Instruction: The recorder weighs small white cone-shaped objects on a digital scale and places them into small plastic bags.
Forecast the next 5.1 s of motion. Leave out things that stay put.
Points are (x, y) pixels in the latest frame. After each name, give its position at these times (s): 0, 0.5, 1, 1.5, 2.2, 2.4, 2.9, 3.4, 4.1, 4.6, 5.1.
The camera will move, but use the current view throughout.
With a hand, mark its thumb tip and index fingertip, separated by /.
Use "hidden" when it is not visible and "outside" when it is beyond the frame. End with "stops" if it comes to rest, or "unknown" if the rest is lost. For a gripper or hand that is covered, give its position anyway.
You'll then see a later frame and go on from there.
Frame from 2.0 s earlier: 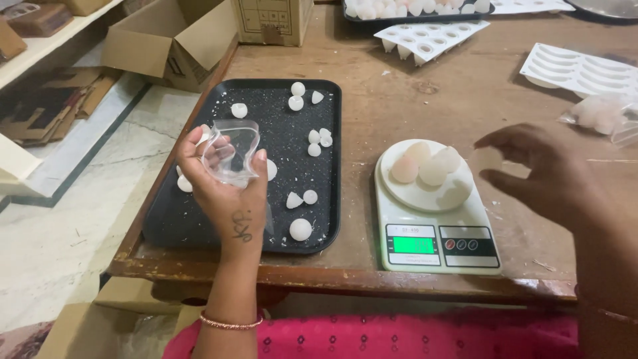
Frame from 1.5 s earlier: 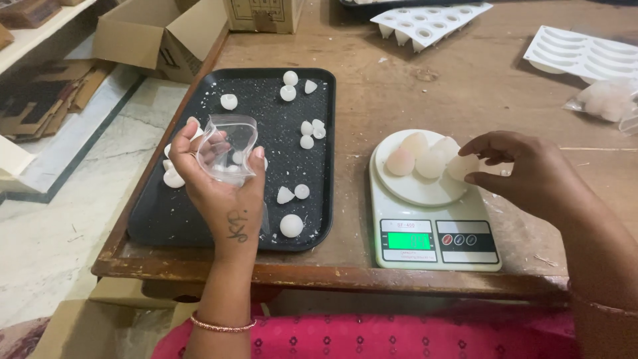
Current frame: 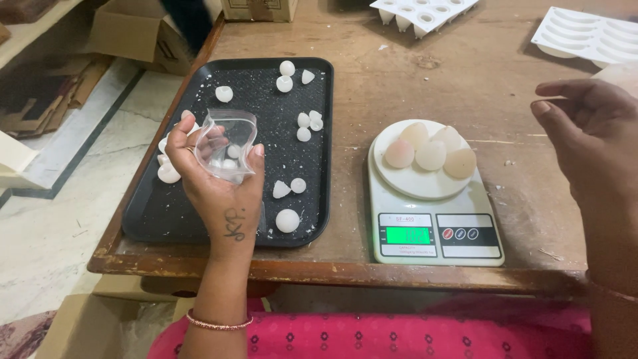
clear zip bag: (225, 146) (226, 145) (228, 146) (246, 149) (361, 208) (365, 203) (363, 192) (379, 191) (366, 192) (374, 196) (378, 199)
large white cone: (447, 140) (447, 140) (447, 140) (447, 140) (447, 140) (447, 140) (447, 140) (447, 140) (447, 140) (449, 139) (452, 123)
left hand: (262, 149)/(194, 122) (260, 149)/(192, 122) (264, 149)/(196, 123) (279, 156)/(210, 115) (390, 242)/(347, 140) (392, 235)/(350, 139) (390, 214)/(350, 133) (384, 210)/(376, 156) (375, 199)/(369, 159) (368, 195)/(367, 159) (366, 201)/(374, 157)
right hand: (537, 104)/(545, 92) (518, 112)/(519, 106) (513, 115)/(515, 114) (486, 146)/(485, 140) (455, 171)/(467, 150) (456, 174)/(469, 148) (445, 134)/(449, 97) (430, 167)/(439, 139) (402, 191)/(392, 174) (452, 148)/(450, 123) (451, 144)/(458, 111)

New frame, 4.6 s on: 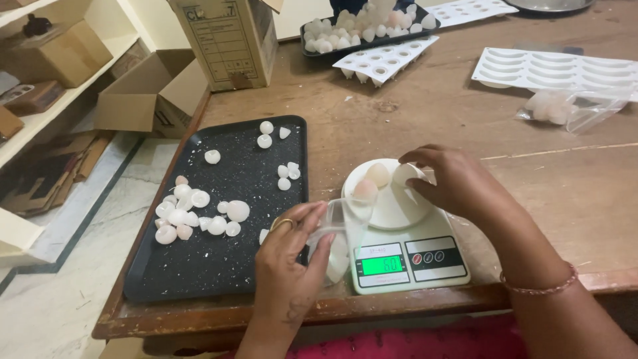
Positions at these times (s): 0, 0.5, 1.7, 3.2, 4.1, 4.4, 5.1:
clear zip bag: (337, 237) (341, 239) (313, 241) (314, 245) (315, 250) stops
large pinkish cone: (365, 190) (365, 190) (317, 244) hidden hidden hidden hidden
large pale peach cone: (377, 176) (377, 176) (377, 176) (369, 184) (318, 223) (312, 240) (297, 284)
left hand: (333, 236)/(326, 206) (332, 242)/(332, 204) (275, 233)/(287, 198) (287, 245)/(293, 242) (295, 247)/(301, 241) (288, 242)/(294, 238) (281, 243)/(284, 240)
right hand: (408, 183)/(404, 161) (402, 182)/(402, 154) (342, 228)/(338, 224) (369, 203)/(366, 171) (333, 240)/(329, 207) (342, 251)/(327, 228) (345, 224)/(343, 221)

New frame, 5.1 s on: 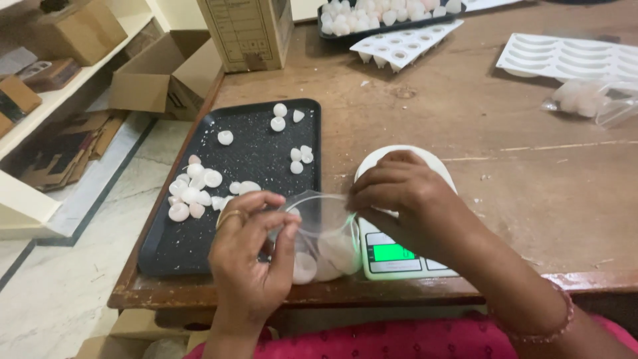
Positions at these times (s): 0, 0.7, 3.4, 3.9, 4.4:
clear zip bag: hidden hidden outside outside (144, 199)
left hand: (287, 225)/(291, 222) (297, 228)/(295, 211) outside outside (148, 212)/(123, 201)
right hand: (354, 209)/(352, 206) (365, 206)/(362, 189) unknown

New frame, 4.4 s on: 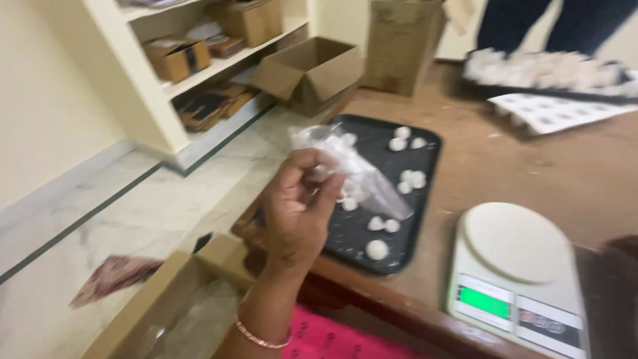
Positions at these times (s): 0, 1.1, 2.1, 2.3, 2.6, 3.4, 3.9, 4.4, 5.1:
clear zip bag: (344, 168) (461, 218) (466, 226) (464, 222) (466, 219) (380, 171) (294, 158) (292, 160) (287, 165)
crumpled clear plastic bag: (377, 191) (424, 183) hidden hidden hidden hidden (333, 201) stops
medium white cone: (377, 249) (377, 249) (377, 249) (377, 249) (377, 249) (377, 249) (393, 248) (443, 244) (529, 237)
small white cone: (376, 223) (376, 223) (376, 223) (376, 223) (376, 223) (376, 223) (392, 230) (440, 226) (524, 219)
left hand: (341, 178)/(330, 163) (440, 220)/(441, 204) (447, 233)/(448, 230) (440, 228)/(439, 212) (464, 253)/(470, 226) (354, 184)/(352, 142) (312, 166)/(276, 143) (310, 164)/(277, 146) (307, 165)/(270, 147)
right hand: (605, 254)/(606, 251) (493, 251)/(501, 249) (487, 247)/(490, 243) (497, 241)/(506, 234) (480, 252)/(480, 238) (512, 249)/(502, 221) (392, 262)/(374, 236) (483, 237)/(479, 218) (538, 230)/(531, 203)

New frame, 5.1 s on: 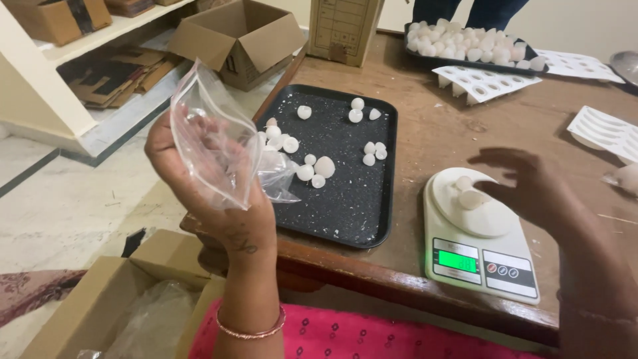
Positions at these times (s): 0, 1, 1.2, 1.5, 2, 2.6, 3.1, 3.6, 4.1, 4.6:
clear zip bag: (216, 138) (210, 135) (215, 135) (220, 135) (246, 137) (289, 147) (291, 150) (299, 149) stops
large off-white cone: (324, 167) hidden hidden hidden hidden hidden (541, 181) (524, 189) (505, 187) (504, 187)
medium white cone: (304, 173) (305, 182) (310, 185) (348, 183) (410, 180) (482, 176) stops
small white cone: (318, 181) hidden hidden hidden (499, 161) (489, 189) (485, 199) stops
left hand: (242, 136)/(189, 115) (240, 137)/(186, 117) (244, 138)/(193, 117) (249, 137)/(192, 115) (257, 139)/(218, 118) (298, 145)/(266, 126) (296, 150)/(271, 128) (305, 150)/(275, 126) stops
right hand: (469, 186)/(462, 162) (301, 203)/(299, 172) (305, 197)/(303, 172) (310, 190)/(304, 173) (487, 170)/(488, 150) (482, 173)/(474, 168) (544, 156)/(524, 165) (510, 199)/(516, 182) (498, 199)/(498, 174) (540, 185)/(542, 169)

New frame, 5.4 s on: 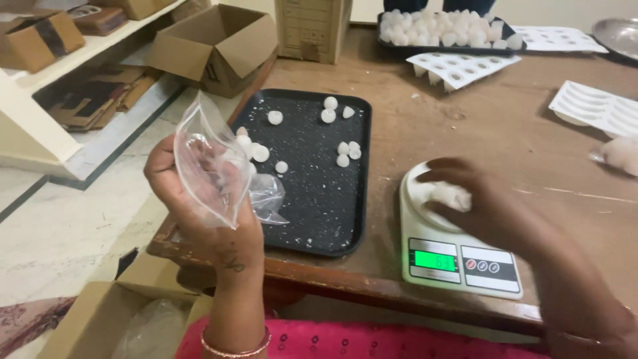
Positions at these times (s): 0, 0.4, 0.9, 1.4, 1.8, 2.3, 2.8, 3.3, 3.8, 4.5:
clear zip bag: (212, 162) (184, 167) (172, 172) (186, 168) (209, 166) (235, 173) (233, 172) (235, 169) (223, 172) (206, 165)
small white cone: (343, 161) (337, 156) (328, 179) (312, 216) (312, 216) (312, 216) (312, 216) (312, 216) (312, 216) hidden
small white cone: (343, 149) (339, 156) (333, 165) (326, 177) (480, 158) hidden hidden hidden hidden hidden
small white cone: (355, 153) (350, 162) (343, 176) (335, 192) hidden hidden hidden hidden hidden hidden
left hand: (231, 158)/(185, 144) (210, 163)/(154, 146) (203, 165)/(142, 146) (215, 164)/(159, 144) (231, 165)/(181, 144) (244, 167)/(202, 148) (246, 165)/(202, 149) (247, 169)/(205, 147) (237, 171)/(191, 145) (229, 163)/(177, 144)
right hand: (426, 207)/(416, 179) (337, 166)/(330, 144) (318, 203)/(302, 202) (334, 198)/(320, 186) (481, 183)/(473, 160) (458, 190)/(447, 175) (469, 187)/(447, 172) (498, 169)/(483, 150) (386, 214)/(374, 192) (438, 199)/(432, 183)

